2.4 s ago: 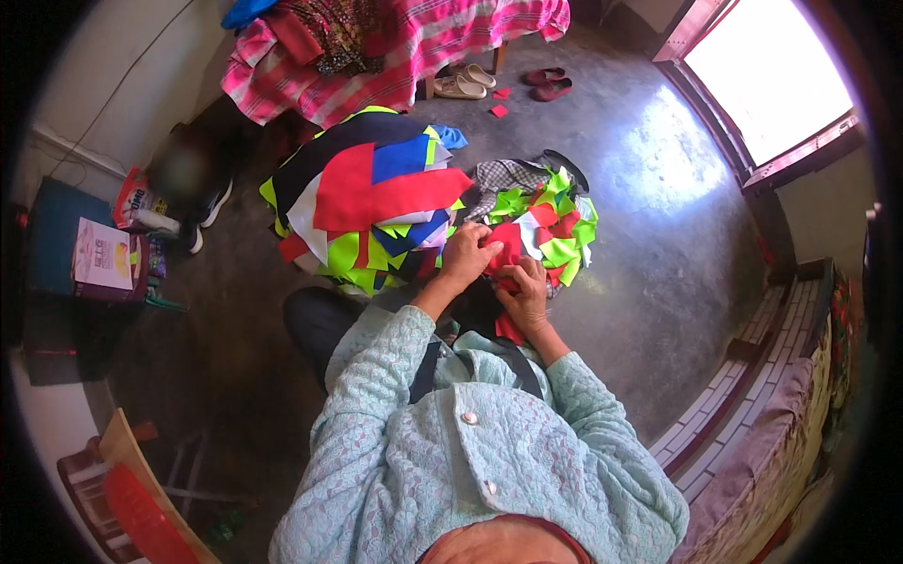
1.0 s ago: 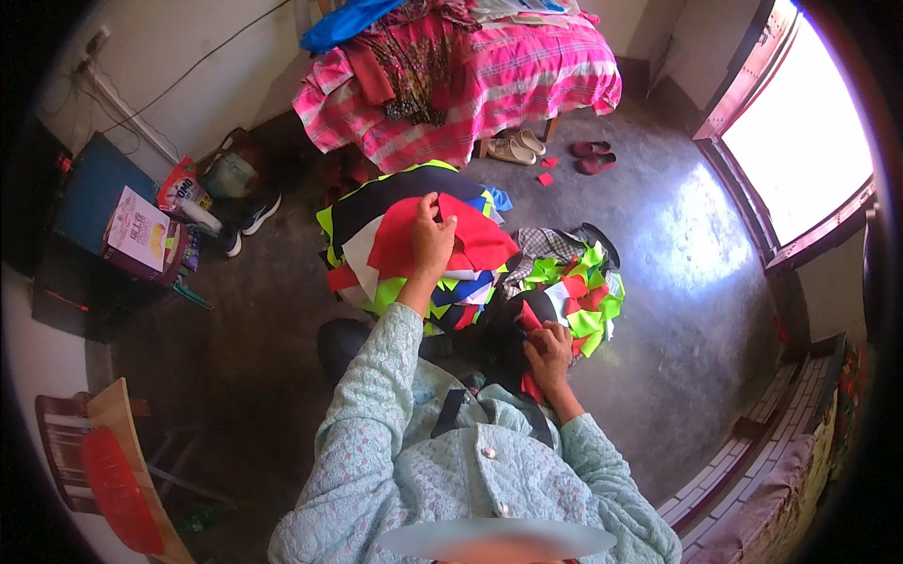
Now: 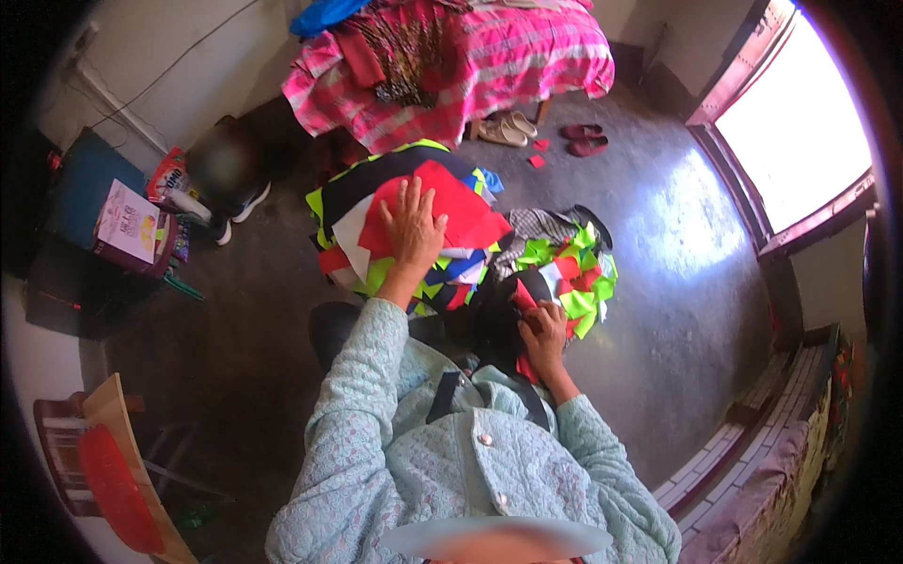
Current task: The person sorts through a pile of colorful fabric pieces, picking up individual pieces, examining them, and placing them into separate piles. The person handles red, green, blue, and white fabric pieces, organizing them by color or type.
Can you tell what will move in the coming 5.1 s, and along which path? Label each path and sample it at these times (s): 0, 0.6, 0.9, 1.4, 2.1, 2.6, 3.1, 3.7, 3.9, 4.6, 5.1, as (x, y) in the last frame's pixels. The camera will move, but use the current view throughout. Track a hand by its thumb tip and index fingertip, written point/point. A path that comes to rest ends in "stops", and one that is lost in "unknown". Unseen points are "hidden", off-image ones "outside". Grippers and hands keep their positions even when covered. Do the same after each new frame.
red fabric piece: (522, 296) (523, 296) (523, 296) (525, 296) (514, 292) (515, 289) (492, 274) (523, 278) (523, 291) (510, 292) (538, 278)
red fabric piece: hidden hidden hidden hidden hidden hidden (514, 273) (530, 272) (536, 272) (535, 275) (522, 314)
bright blue fabric piece: hidden hidden hidden hidden hidden hidden (534, 292) (522, 302) (532, 311) (535, 320) (529, 335)
navy fabric piece: hidden hidden hidden hidden hidden (525, 325) (548, 330) hidden hidden hidden hidden
left hand: (442, 219)/(430, 189) (504, 290)/(501, 280) (507, 302)/(506, 296) (519, 307)/(515, 297) (499, 284)/(502, 280) (490, 276)/(494, 273) (475, 265)/(478, 257) (514, 291)/(522, 278) (517, 296)/(525, 286) (482, 279)/(483, 268) (529, 286)/(528, 264)

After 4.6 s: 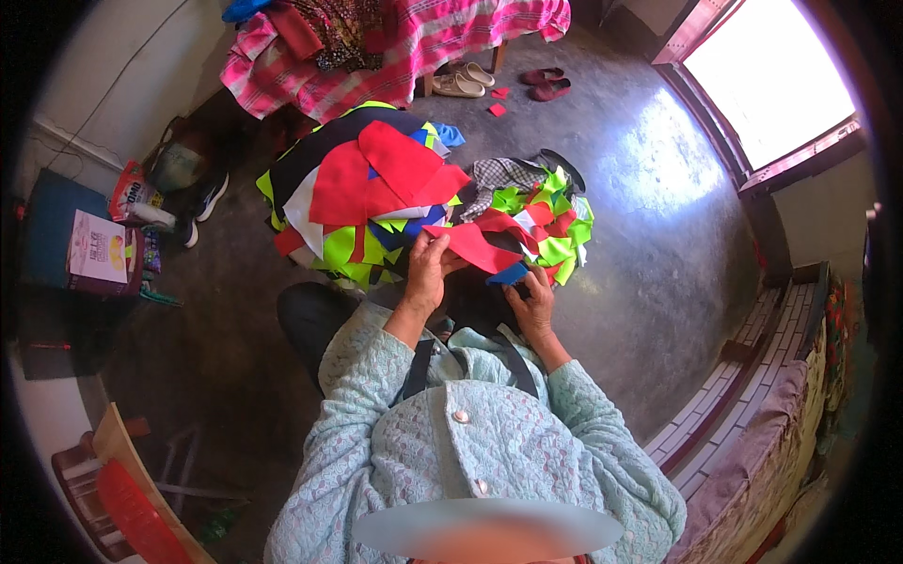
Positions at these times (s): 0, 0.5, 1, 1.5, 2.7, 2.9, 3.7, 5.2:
red fabric piece: (477, 247) (507, 228) (494, 216) (358, 122) (313, 202) (310, 205) (304, 201) (304, 201)
red fabric piece: (504, 226) (495, 269) (481, 261) (481, 256) (484, 256) (484, 257) (488, 263) (472, 264)
left hand: (446, 236)/(447, 225) (499, 238)/(495, 215) (490, 185)/(483, 188) (317, 126)/(326, 133) (299, 220)/(300, 221) (302, 232)/(298, 234) (477, 280)/(480, 257) (467, 272)/(461, 265)

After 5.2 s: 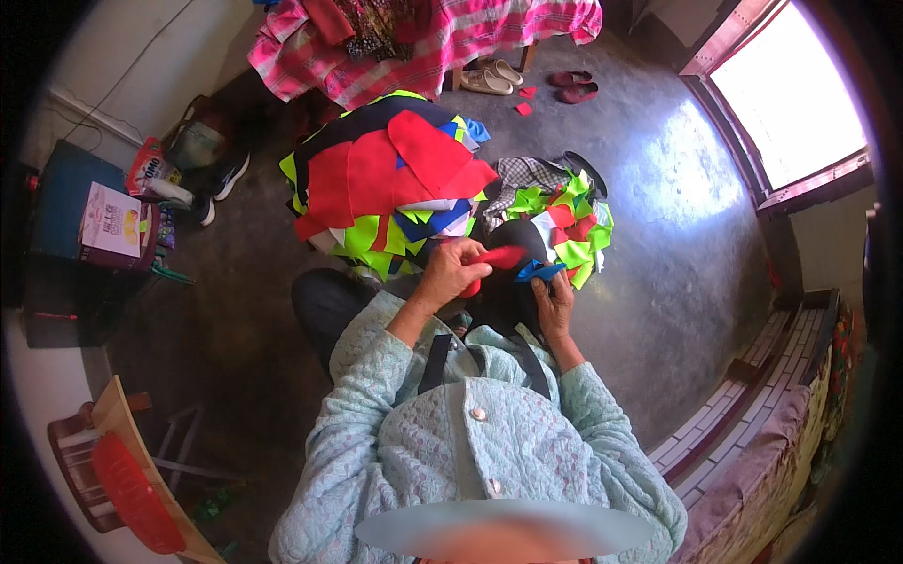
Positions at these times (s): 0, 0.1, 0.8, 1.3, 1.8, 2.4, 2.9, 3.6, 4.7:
red fabric piece: (494, 261) (475, 250) (407, 118) (356, 130) (344, 141) (347, 132) stops
bright blue fabric piece: (539, 271) (539, 270) (540, 270) (542, 272) (540, 270) (534, 270) (526, 266) (486, 242) (443, 206)
left hand: (488, 268)/(482, 261) (475, 253)/(469, 251) (424, 115)/(412, 106) (350, 135)/(340, 121) (312, 147)/(309, 130) (429, 223)/(426, 208) (531, 272)/(517, 262) (463, 226)/(468, 214) (433, 190)/(429, 169)

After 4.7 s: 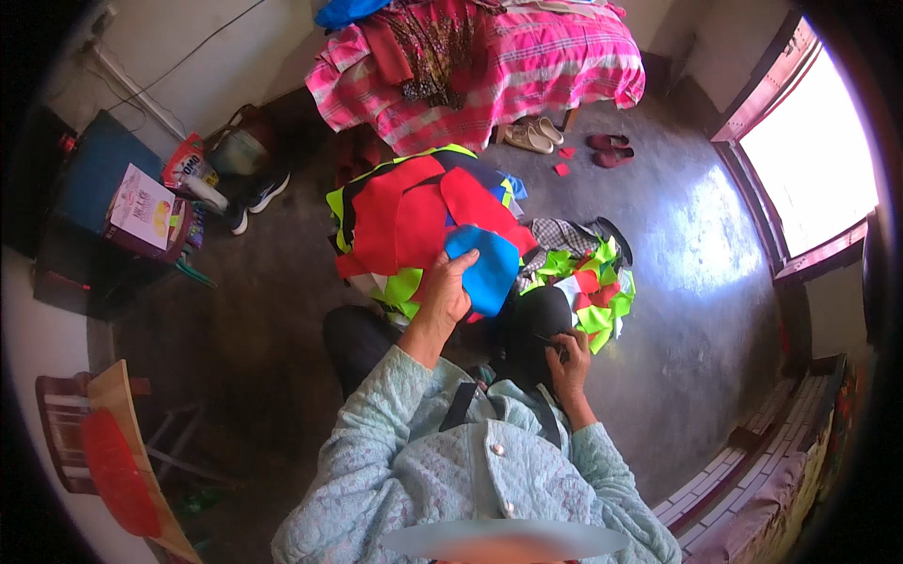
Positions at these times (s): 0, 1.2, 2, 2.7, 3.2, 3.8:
bright blue fabric piece: (484, 266) (446, 168) stops
navy fabric piece: hidden hidden (558, 361) (551, 356) (534, 348) (522, 354)
left hand: (477, 251)/(475, 230) (452, 214)/(453, 204) (542, 364)/(543, 338) (536, 349)/(534, 345) (524, 341)/(518, 327) (522, 357)/(519, 354)
right hand: (550, 352)/(557, 341) (548, 349)/(555, 338) (592, 338)/(579, 324) (570, 341)/(577, 330) (556, 366)/(558, 359) (522, 386)/(529, 375)

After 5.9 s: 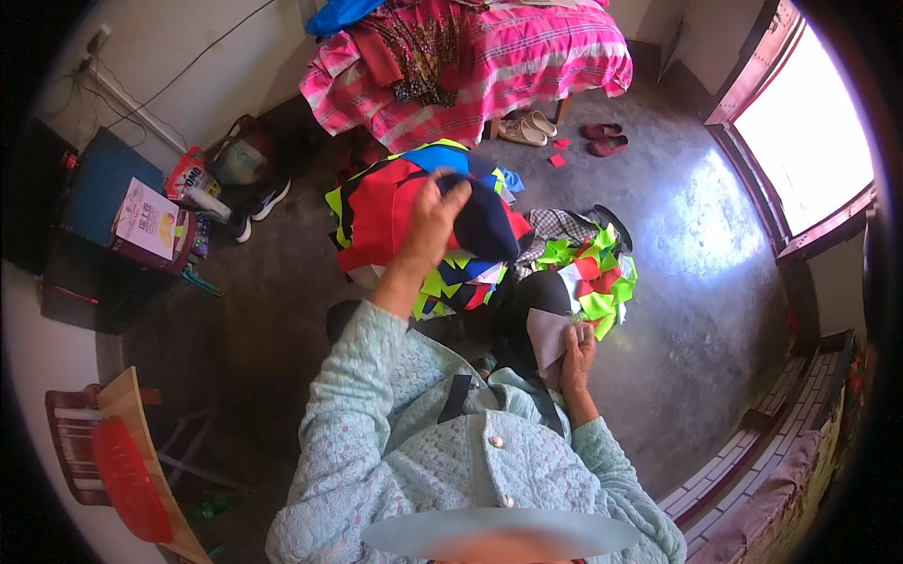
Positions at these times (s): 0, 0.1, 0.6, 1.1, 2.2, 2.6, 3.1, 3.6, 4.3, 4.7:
navy fabric piece: (483, 220) (459, 172) (424, 215) stops
pale grey fabric piece: (547, 337) (546, 336) (545, 336) (555, 316) (518, 313) (493, 298) (364, 119) (419, 163) stops
left hand: (465, 184)/(464, 174) (431, 145)/(430, 130) (377, 219)/(367, 209) (414, 265)/(404, 254) (474, 300)/(459, 276) (480, 292)/(471, 291) (390, 146)/(378, 141) (440, 196)/(423, 176) (453, 195)/(436, 167) (448, 200)/(433, 171)
right hand: (571, 327)/(570, 331) (570, 327)/(570, 330) (569, 325)/(570, 324) (574, 312)/(573, 302) (543, 308)/(538, 299) (537, 308)/(533, 301) (528, 338)/(534, 321) (531, 338)/(534, 322) (539, 337)/(542, 323) (565, 329)/(570, 325)

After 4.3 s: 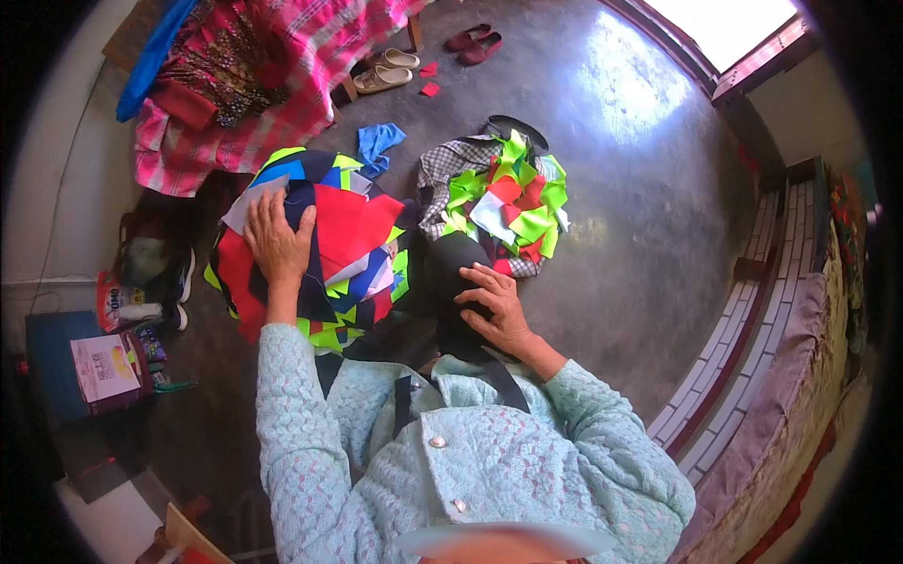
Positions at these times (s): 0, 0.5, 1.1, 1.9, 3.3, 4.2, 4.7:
bunch of neon green, white and red fabric pieces: (488, 210) (488, 210) (488, 210) (473, 223) (465, 216) (496, 192) (558, 173)
left hand: (310, 209)/(279, 190) (306, 218)/(277, 197) (300, 229)/(275, 203) (300, 231)/(272, 206) (297, 235)/(269, 209) (299, 231)/(274, 206) (303, 224)/(277, 200)
right hand: (469, 312)/(464, 298) (507, 268)/(511, 261) (502, 260)/(520, 226) (494, 262)/(491, 256) (472, 231)/(461, 207) (520, 208)/(517, 202) (606, 179)/(592, 174)

